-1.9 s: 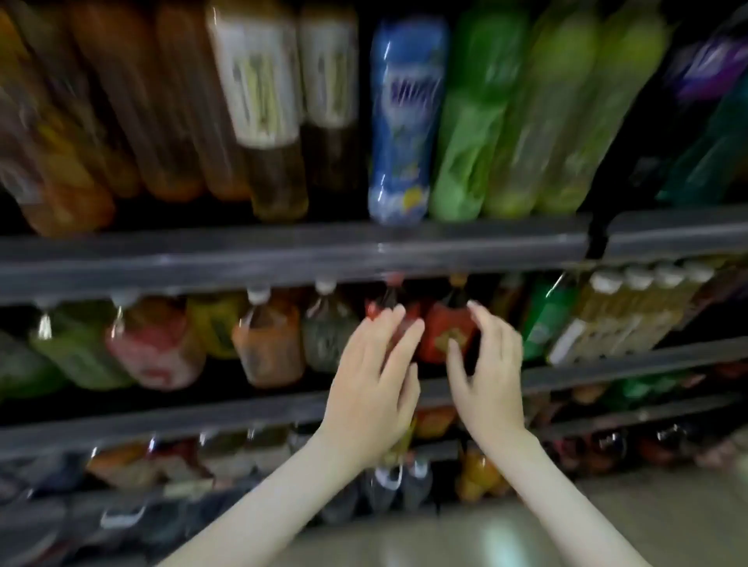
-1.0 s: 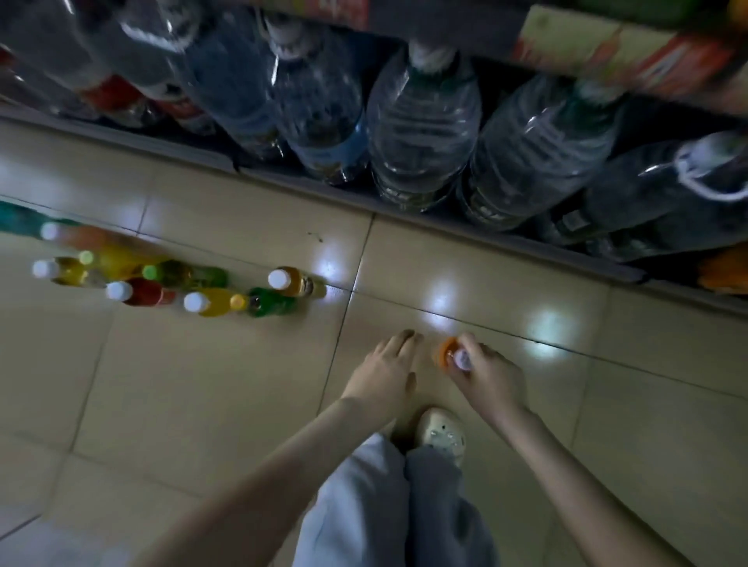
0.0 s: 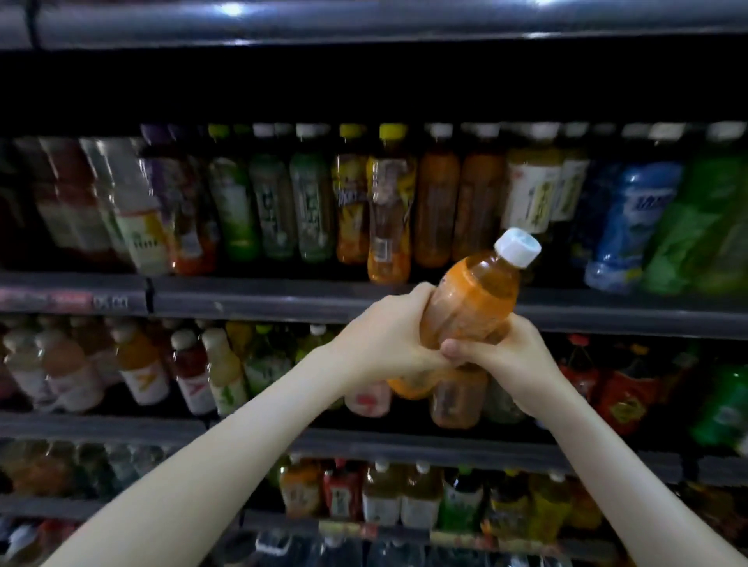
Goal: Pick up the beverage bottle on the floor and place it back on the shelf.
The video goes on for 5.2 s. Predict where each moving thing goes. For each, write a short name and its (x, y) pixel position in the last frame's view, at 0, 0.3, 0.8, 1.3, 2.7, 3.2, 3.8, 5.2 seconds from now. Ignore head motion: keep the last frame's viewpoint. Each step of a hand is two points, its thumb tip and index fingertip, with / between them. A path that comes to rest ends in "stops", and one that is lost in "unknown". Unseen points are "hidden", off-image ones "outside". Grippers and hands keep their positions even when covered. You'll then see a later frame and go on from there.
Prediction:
orange tea bottle with white cap: (464, 313) (479, 216) (436, 208) (434, 204) hidden hidden hidden hidden
yellow vitamin water bottle with white label: outside outside outside outside outside outside outside (67, 393)
left hand: (466, 357)/(445, 310) (384, 239)/(358, 191) (401, 241)/(357, 178) (358, 297)/(349, 258) outside outside outside outside
right hand: (436, 354)/(444, 320) (440, 238)/(466, 227) (411, 241)/(454, 211) (387, 286)/(396, 244) outside/(168, 551) outside outside outside/(45, 380)

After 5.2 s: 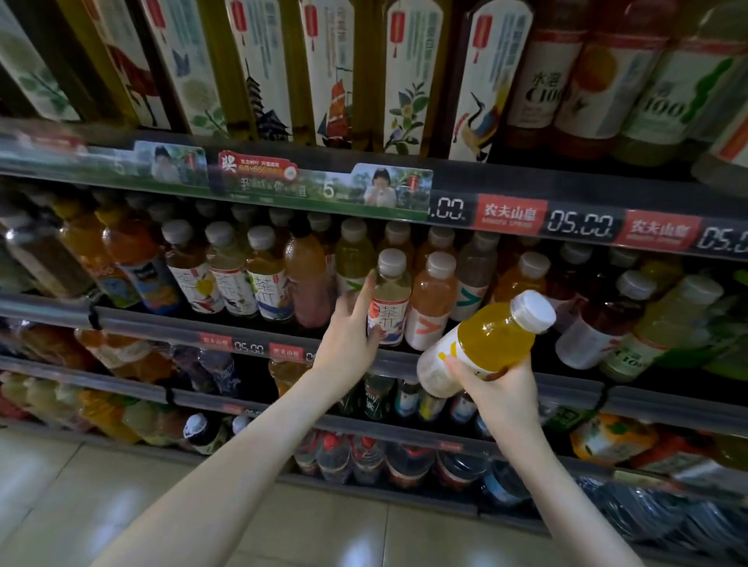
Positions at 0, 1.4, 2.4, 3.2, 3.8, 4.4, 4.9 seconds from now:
yellow vitamin water bottle with white label: (483, 345) (391, 317) (386, 300) stops
pale tea bottle with red and white label: (388, 300) (261, 323) (259, 388) (275, 425) (151, 327) (153, 311) (139, 300)
orange juice bottle with blue label: (140, 262) (140, 262) (140, 262) (140, 262) (140, 262) (140, 262) (50, 269)
left hand: (380, 324)/(373, 268) (279, 328)/(227, 297) (280, 392)/(235, 345) (272, 541)/(246, 433) (70, 343)/(81, 299) (119, 234)/(123, 202) outside
right hand: (445, 362)/(481, 331) (360, 326)/(402, 302) (252, 447)/(272, 335) (202, 489)/(276, 387) (123, 332)/(152, 310) (120, 319)/(173, 291) (108, 308)/(157, 279)

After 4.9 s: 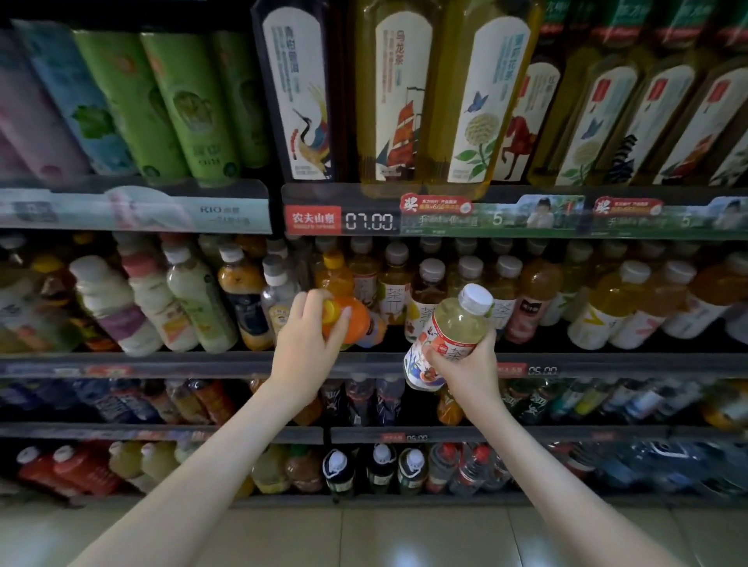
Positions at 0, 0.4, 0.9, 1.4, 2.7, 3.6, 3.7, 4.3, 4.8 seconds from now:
pale tea bottle with red and white label: (445, 339) (398, 320) (369, 312) hidden (403, 322) hidden hidden hidden hidden
orange juice bottle with blue label: (348, 321) (282, 340) (265, 365) (267, 366) (499, 436) outside outside outside outside
Qoo orange juice bottle with yellow cap: (334, 278) (334, 278) (334, 278) (334, 278) (610, 419) outside outside outside outside
left hand: (344, 307)/(328, 302) (273, 305)/(256, 313) (261, 326)/(243, 329) (265, 329)/(248, 332) (531, 417)/(516, 407) outside outside outside outside
right hand: (421, 351)/(461, 318) (375, 333)/(412, 302) (346, 328)/(376, 301) (313, 303)/(326, 239) (605, 427)/(654, 349) outside outside outside outside

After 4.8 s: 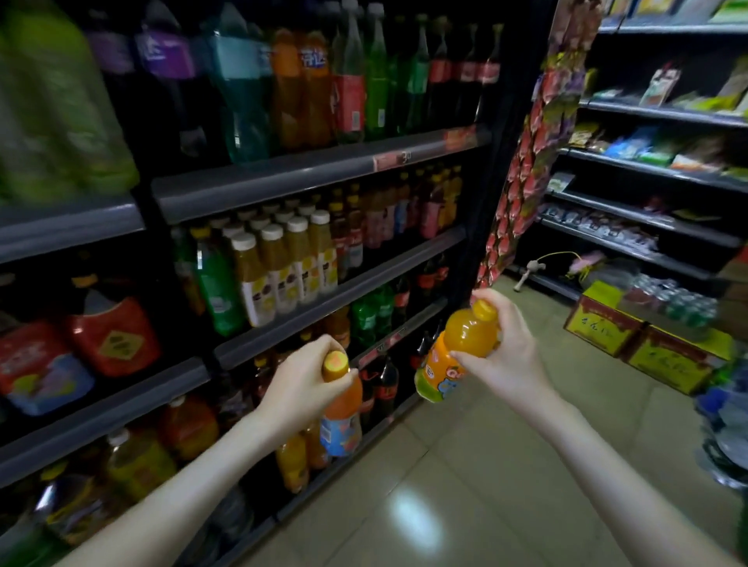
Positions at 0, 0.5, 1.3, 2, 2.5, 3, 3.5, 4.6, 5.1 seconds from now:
orange juice bottle with blue label: (340, 407) (423, 265) (399, 229) (433, 212) (421, 207) (415, 208) (420, 201) hidden hidden
Qoo orange juice bottle with yellow cap: (456, 351) (482, 228) (385, 215) (416, 185) (416, 185) (416, 185) (416, 185) hidden hidden
left hand: (363, 361)/(350, 354) (418, 246)/(409, 246) (384, 218)/(378, 218) (438, 199)/(431, 194) (379, 244)/(376, 207) (375, 247)/(374, 210) (393, 254)/(379, 225) outside unknown
right hand: (456, 348)/(472, 290) (475, 235)/(492, 199) (369, 220)/(364, 189) (425, 232)/(415, 210) (412, 214)/(419, 203) (415, 222)/(404, 196) (417, 241)/(410, 210) outside unknown

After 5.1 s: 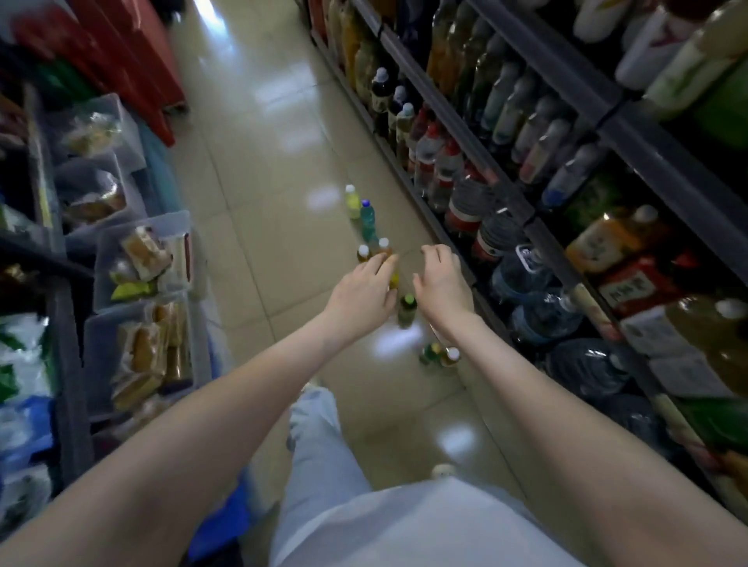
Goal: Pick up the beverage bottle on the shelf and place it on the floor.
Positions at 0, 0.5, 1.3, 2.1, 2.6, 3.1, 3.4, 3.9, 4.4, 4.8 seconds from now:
left hand: (389, 289)/(392, 252) (302, 46)/(313, 15) outside outside outside outside outside outside outside outside
right hand: (418, 272)/(424, 251) (328, 43)/(345, 24) outside outside outside outside outside outside outside outside

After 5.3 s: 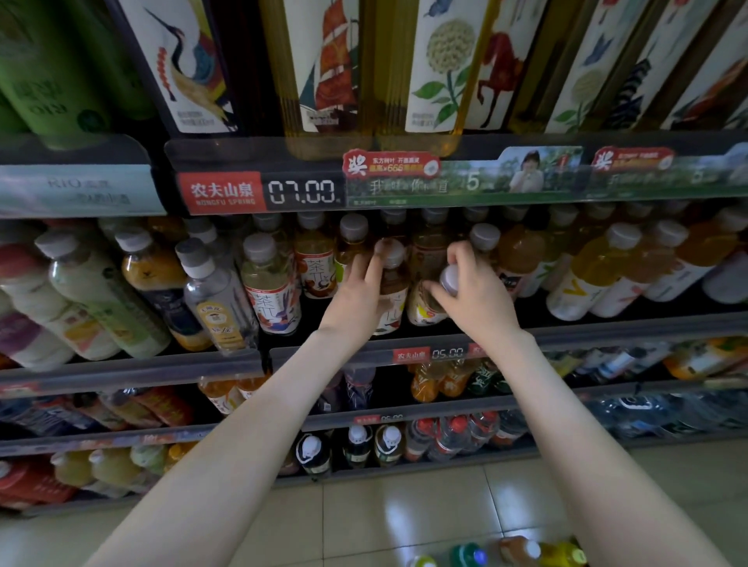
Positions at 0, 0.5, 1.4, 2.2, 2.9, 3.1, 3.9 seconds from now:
yellow-green tea bottle with white label: (435, 296) (427, 270) (432, 276) (432, 276) hidden hidden hidden
peach drink bottle with pink label and black cap: (515, 261) (515, 261) (525, 261) (621, 309) outside outside outside
left hand: (387, 299)/(379, 241) (424, 313)/(418, 247) (403, 295)/(407, 247) (563, 363)/(581, 300) outside outside outside
right hand: (428, 285)/(450, 261) (433, 270)/(445, 237) (464, 271)/(483, 226) (615, 318)/(707, 278) outside outside outside

